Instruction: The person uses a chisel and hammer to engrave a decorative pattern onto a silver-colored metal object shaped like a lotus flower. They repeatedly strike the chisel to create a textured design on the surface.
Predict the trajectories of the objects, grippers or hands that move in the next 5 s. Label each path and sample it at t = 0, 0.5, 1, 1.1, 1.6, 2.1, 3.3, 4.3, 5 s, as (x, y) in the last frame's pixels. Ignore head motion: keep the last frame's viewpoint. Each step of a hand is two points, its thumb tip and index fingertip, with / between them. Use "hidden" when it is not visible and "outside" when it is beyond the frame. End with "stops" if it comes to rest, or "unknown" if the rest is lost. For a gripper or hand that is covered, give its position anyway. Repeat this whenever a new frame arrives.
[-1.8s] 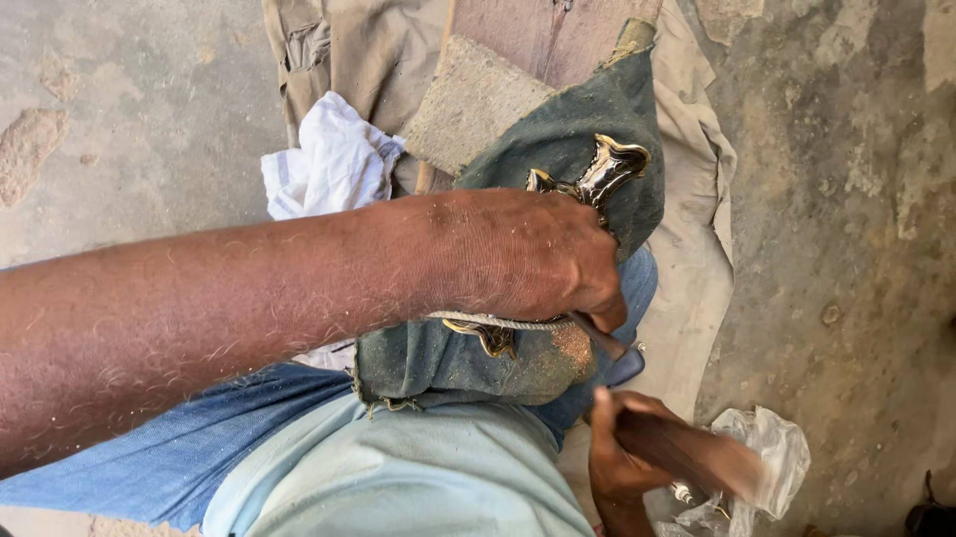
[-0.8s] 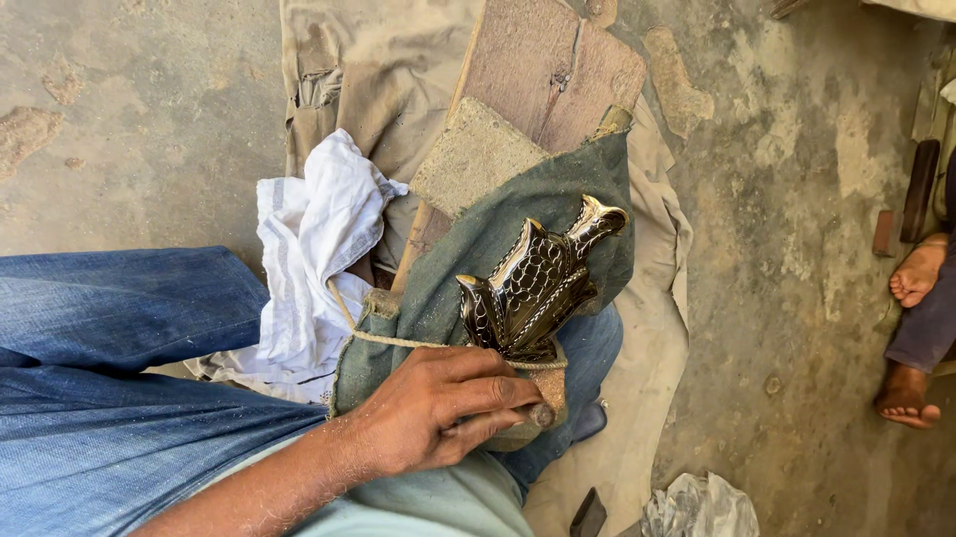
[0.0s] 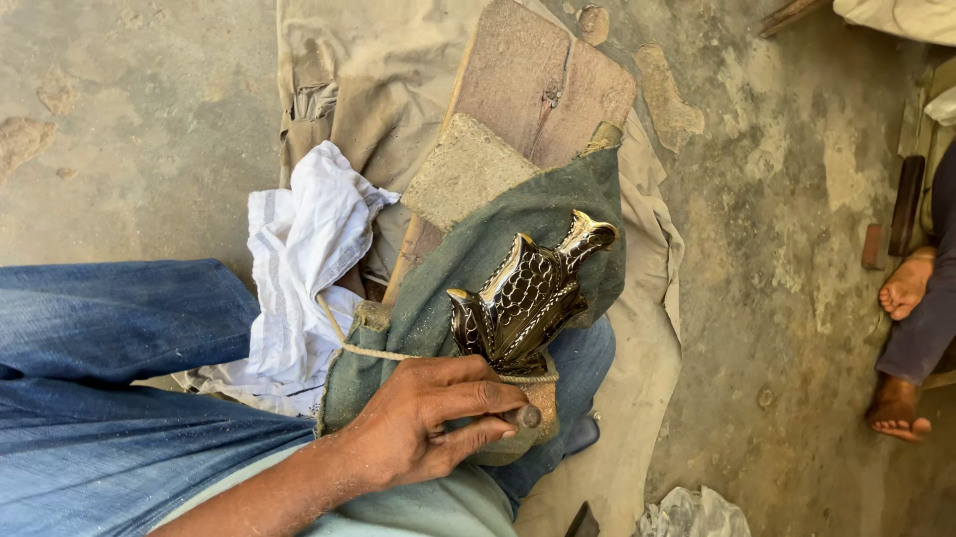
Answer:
small steel chisel: (520, 415) (549, 223) (561, 199) (569, 205) (580, 192) (562, 191) (574, 206) (523, 270) (566, 275)
wooden stick mallet: hidden (620, 524) (810, 200) (899, 177) (891, 235) (886, 169) (824, 227) (737, 273) (670, 296)
left hand: (508, 432)/(521, 402) (548, 269)/(547, 224) (562, 252)/(560, 205) (564, 256)/(566, 208) (577, 248)/(567, 208) (571, 242)/(550, 208) (571, 259)/(562, 219) (541, 310)/(520, 262) (571, 318)/(583, 269)
right hand: (702, 419)/(770, 376) (698, 432)/(766, 381) (817, 288)/(849, 255) (817, 242)/(840, 225) (820, 237)/(837, 232) (844, 228)/(846, 219) (769, 266)/(812, 211) (724, 363)/(742, 340) (697, 355)/(721, 344)

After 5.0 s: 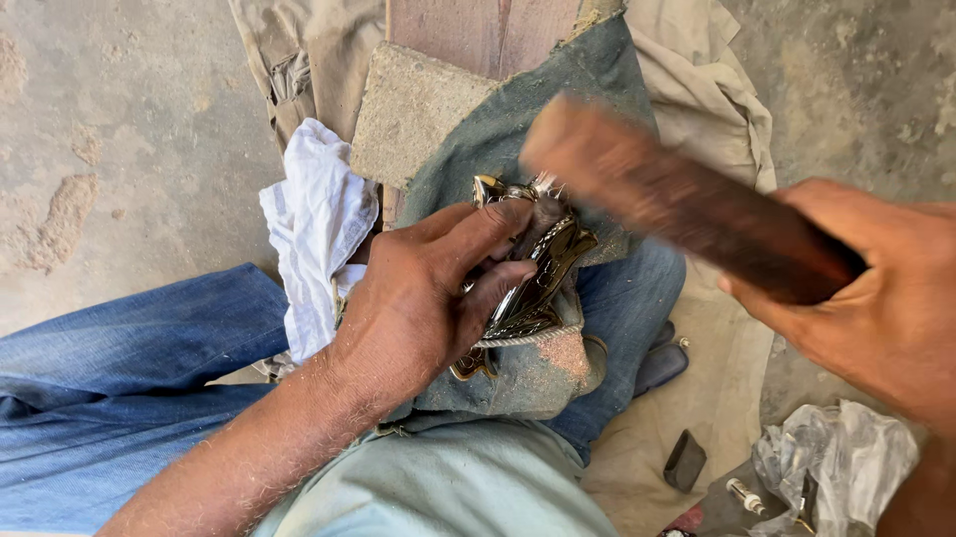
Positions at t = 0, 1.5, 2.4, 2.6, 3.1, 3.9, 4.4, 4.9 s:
small steel chisel: (514, 221) (486, 216) (479, 231) (470, 237) (509, 234) (524, 234) (484, 229) (533, 226)
wooden stick mallet: (695, 209) (808, 327) (613, 187) (719, 134) (908, 211) (669, 239) (883, 201) (662, 176)
left hand: (531, 271)/(532, 210) (502, 271)/(484, 218) (501, 256)/(468, 227) (498, 257)/(465, 230) (508, 281)/(512, 215) (517, 275)/(524, 217) (505, 266)/(476, 233) (528, 272)/(525, 222)
right hand: (737, 277)/(769, 259) (725, 355)/(772, 296) (726, 227)/(702, 137) (714, 247)/(705, 151) (766, 279)/(819, 219) (723, 316)/(732, 209) (734, 274)/(780, 220) (708, 286)/(731, 232)

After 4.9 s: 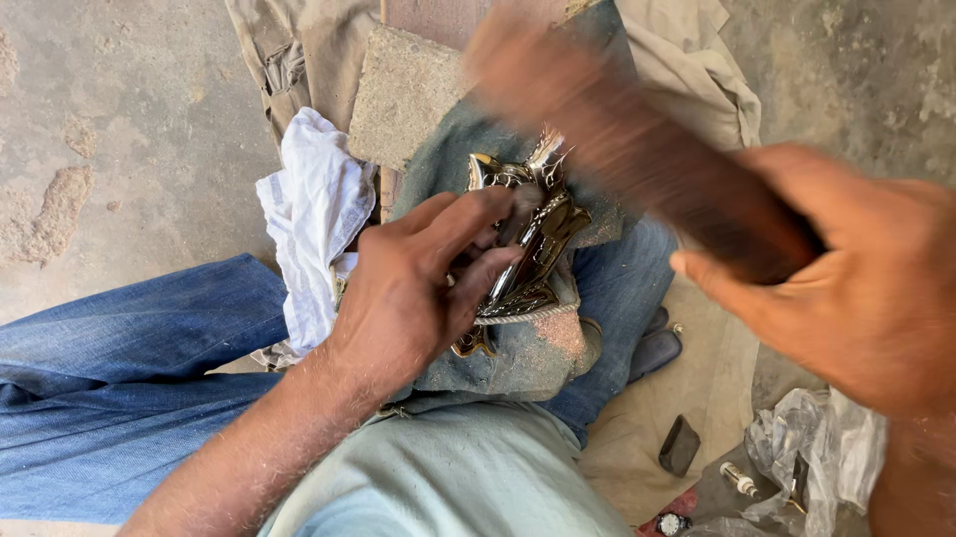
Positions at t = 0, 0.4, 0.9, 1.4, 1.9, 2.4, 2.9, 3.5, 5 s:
small steel chisel: (520, 212) (575, 250) (589, 297) (589, 329) (577, 359) (559, 222) (571, 219) (601, 296) (342, 289)
wooden stick mallet: (650, 157) (682, 283) (665, 344) (680, 394) (690, 444) (815, 369) (831, 261) (756, 352) (670, 104)
left hand: (518, 258)/(511, 209) (535, 281)/(584, 228) (559, 289)/(616, 283) (565, 302)/(593, 318) (549, 319)/(583, 335) (534, 267)/(570, 206) (538, 264)/(570, 199) (556, 276)/(615, 274) (415, 292)/(378, 286)
right hand: (701, 265)/(721, 209) (682, 364)/(708, 341) (620, 399)/(645, 387) (608, 400)/(633, 396) (614, 387)/(643, 394) (696, 374)/(756, 334) (727, 275)/(756, 225) (647, 332)/(668, 321) (734, 187)/(750, 132)

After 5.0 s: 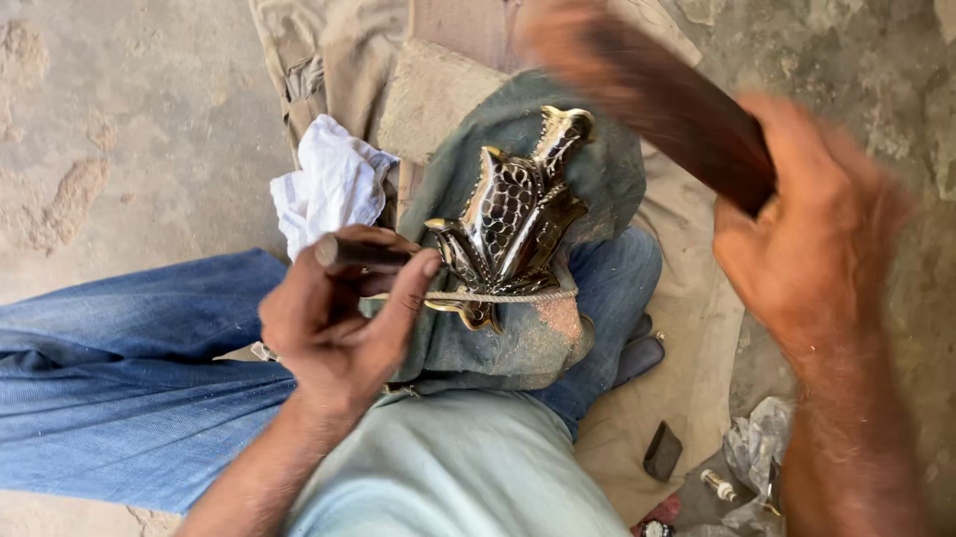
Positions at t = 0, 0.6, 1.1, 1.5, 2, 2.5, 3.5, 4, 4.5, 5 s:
small steel chisel: (363, 257) (394, 213) (418, 207) (441, 201) (477, 191) (468, 200) (479, 192) (466, 119) (417, 163) (527, 147)
wooden stick mallet: (657, 104) (578, 445) (586, 440) (586, 440) (619, 383) (734, 197) (725, 121) (645, 338) (624, 325) (618, 343)
lotus-shaped metal vase: (511, 227) (511, 227) (507, 242) (501, 234) (501, 234) (501, 234) (501, 234) (495, 230) (501, 233) (550, 240)
dark green cloth: (471, 164) (471, 164) (490, 154) (583, 206) (614, 196) stops
left hand: (428, 265)/(395, 256) (401, 225)/(403, 221) (447, 176)/(433, 201) (404, 162)/(376, 142) (504, 234)/(498, 214) (503, 226)/(475, 195) (518, 205)/(501, 177) (450, 141)/(469, 123) (436, 174)/(440, 160) (531, 203)/(535, 168)
right hand: (708, 189)/(721, 139) (584, 401)/(598, 360) (521, 295)/(558, 239) (556, 295)/(574, 251) (598, 392)/(633, 324) (699, 293)/(747, 208) (691, 236)/(725, 151) (599, 352)/(610, 333) (582, 340)/(592, 323) (581, 352)/(588, 327)

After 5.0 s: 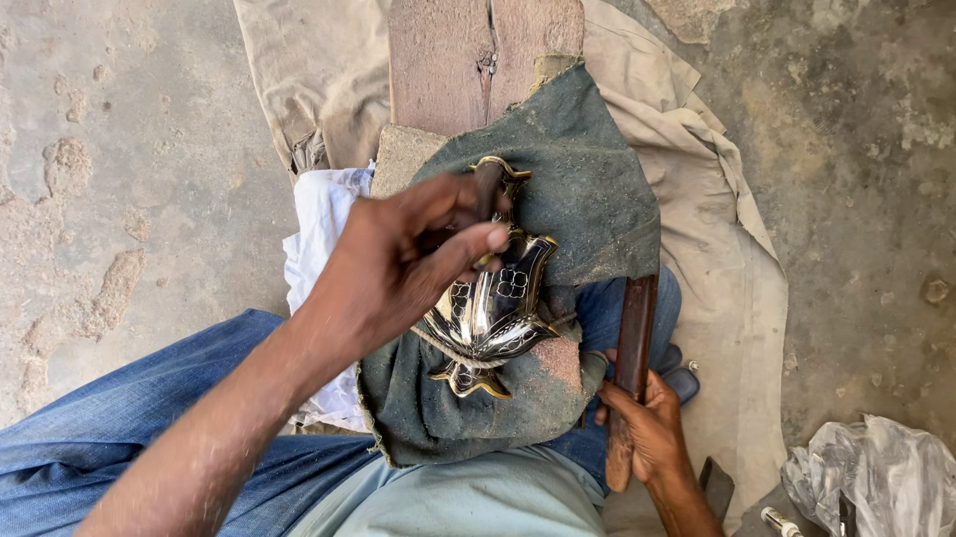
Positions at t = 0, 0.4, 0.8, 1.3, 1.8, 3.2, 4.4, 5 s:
small steel chisel: (487, 194) (576, 197) (557, 196) (556, 208) (487, 185) (622, 316) (582, 186) (472, 191)
wooden stick mallet: (632, 373) (653, 375) (654, 364) (705, 328) (797, 239) (731, 432) (741, 396) (775, 97)
left hand: (496, 248)/(499, 212) (554, 253)/(571, 198) (538, 243)/(556, 190) (542, 252)/(553, 201) (515, 229)/(496, 193) (595, 282)/(631, 303) (550, 222)/(589, 184) (506, 228)/(476, 182)
right hand: (603, 383)/(609, 356) (620, 390)/(631, 367) (625, 384)/(640, 356) (656, 364)/(673, 330) (685, 343)/(728, 285) (625, 436)/(660, 424) (636, 408)/(659, 397) (728, 218)/(753, 154)

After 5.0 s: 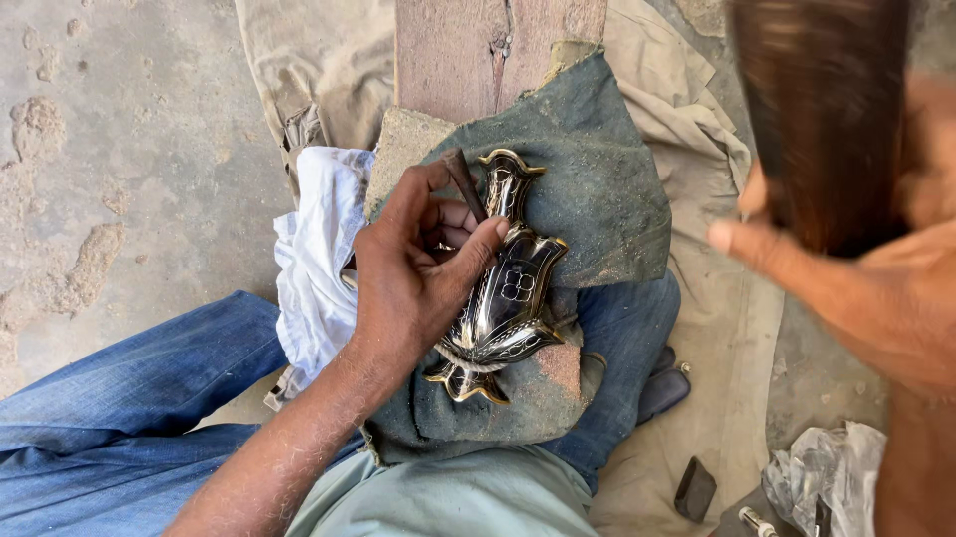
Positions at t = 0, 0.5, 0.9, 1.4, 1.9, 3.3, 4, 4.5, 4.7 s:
small steel chisel: (466, 188) (522, 184) (469, 197) (466, 196) (490, 201) (595, 307) (548, 206) (531, 197) (515, 192)
wooden stick mallet: (822, 119) (729, 107) (629, 133) (788, 82) (659, 94) (786, 391) (794, 358) (781, 152) (719, 138)
left hand: (502, 228)/(470, 178) (521, 240)/(520, 165) (506, 232)/(468, 202) (502, 227)/(461, 208) (521, 243)/(486, 205) (552, 297)/(608, 293) (553, 246)/(575, 188) (530, 255)/(517, 190) (532, 249)/(505, 194)
right hand: (733, 225)/(763, 160) (730, 208)/(729, 109) (722, 164)/(728, 125) (722, 158)/(715, 111) (695, 171)/(671, 99) (658, 363)/(699, 358) (698, 345)/(752, 328) (793, 267)/(774, 200) (778, 213)/(772, 131)

